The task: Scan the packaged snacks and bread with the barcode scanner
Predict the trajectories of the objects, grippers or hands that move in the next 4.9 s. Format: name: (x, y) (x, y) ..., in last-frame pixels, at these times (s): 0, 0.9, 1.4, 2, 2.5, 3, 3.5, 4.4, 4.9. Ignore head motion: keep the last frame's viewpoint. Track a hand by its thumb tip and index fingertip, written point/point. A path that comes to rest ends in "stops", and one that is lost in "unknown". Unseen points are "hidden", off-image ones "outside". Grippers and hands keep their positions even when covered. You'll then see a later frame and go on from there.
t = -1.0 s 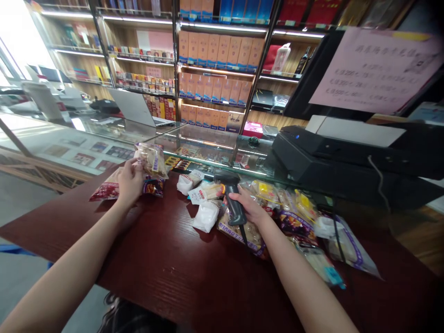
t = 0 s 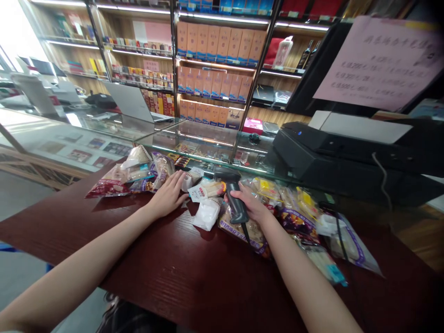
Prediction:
left hand: (188, 194)/(186, 174) (186, 195)/(192, 178) (182, 185)/(183, 173) (176, 186)/(180, 180) (176, 187)/(181, 186) (177, 185)/(181, 182) (174, 184)/(181, 178) (171, 184)/(171, 184) (171, 184)/(172, 185)

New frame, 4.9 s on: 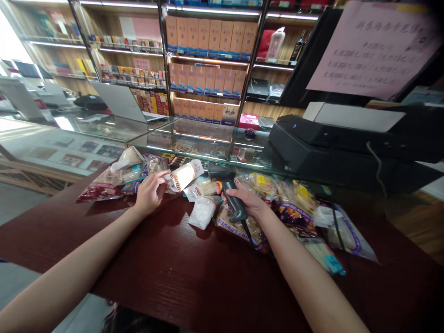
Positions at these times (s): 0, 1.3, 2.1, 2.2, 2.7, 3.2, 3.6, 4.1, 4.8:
white and clear bread packet: (185, 175) hidden (177, 169) (177, 170) (177, 173) (177, 173) (175, 172) (139, 162) (134, 170)

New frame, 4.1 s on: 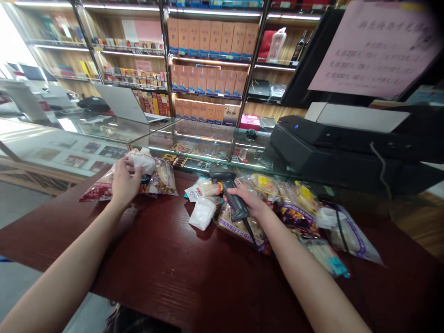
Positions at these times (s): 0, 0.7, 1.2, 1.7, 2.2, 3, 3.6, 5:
white and clear bread packet: (203, 190) (203, 190) (203, 188) (201, 187) (199, 186) (196, 186) (200, 188) (189, 176)
left hand: (140, 166)/(133, 163) (187, 204)/(193, 196) (188, 206)/(195, 198) (186, 204)/(197, 199) (185, 196)/(186, 197) (182, 190)/(177, 192) (184, 196)/(189, 185) (178, 182)/(182, 188)

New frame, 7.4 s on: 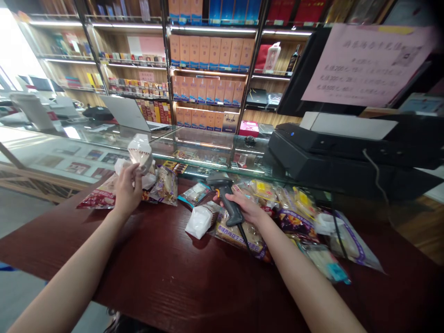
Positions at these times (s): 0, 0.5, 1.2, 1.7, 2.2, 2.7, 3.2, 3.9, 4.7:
white and clear bread packet: (140, 154) (162, 170) (188, 175) stops
small teal-edged snack packet: (195, 193) (195, 193) (195, 193) (197, 192) (197, 197) (194, 198) (189, 186) (188, 188) (151, 171)
left hand: (140, 175)/(140, 164) (160, 184)/(161, 179) (181, 203)/(191, 195) (190, 209)/(191, 193) (186, 200)/(186, 197) (188, 208)/(187, 194) (180, 196)/(178, 177) (181, 198)/(181, 178) (153, 178)/(148, 168)

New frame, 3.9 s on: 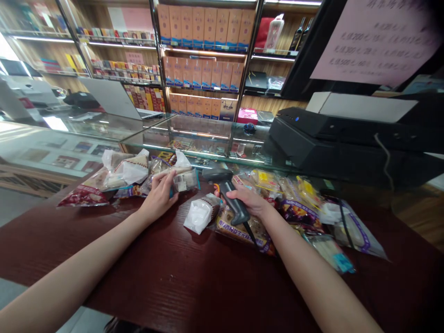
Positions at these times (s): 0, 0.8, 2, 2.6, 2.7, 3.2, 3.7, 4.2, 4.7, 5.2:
white and clear bread packet: (201, 214) (201, 214) (197, 208) (183, 187) (183, 185) (184, 188) (183, 184) (180, 187) (187, 190) (190, 191)
small teal-edged snack packet: (185, 180) (142, 163) (165, 167) stops
left hand: (177, 191)/(176, 169) (145, 170)/(139, 160) (189, 215)/(194, 199) (178, 194)/(177, 181) (177, 192)/(174, 180) (178, 194)/(177, 182) (176, 191)/(173, 180) (170, 183)/(166, 186) (174, 185)/(171, 197) (175, 186)/(173, 182)
right hand: (226, 195)/(219, 191) (227, 188)/(221, 188) stops

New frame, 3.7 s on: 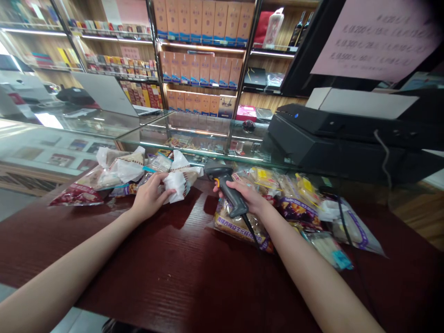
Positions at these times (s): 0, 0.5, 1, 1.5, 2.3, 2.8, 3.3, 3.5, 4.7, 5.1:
white and clear bread packet: (180, 182) (177, 185) (185, 188) (187, 189) (189, 192) (188, 194) (190, 194) (189, 194) (179, 184) (175, 181)
left hand: (173, 189)/(170, 178) (167, 181)/(163, 184) (171, 183)/(169, 195) (173, 184)/(171, 180) (170, 188)/(169, 191) (170, 186)/(166, 186) (178, 196)/(178, 188) (181, 200)/(178, 189) (170, 180)/(170, 178) (161, 173)/(162, 180)

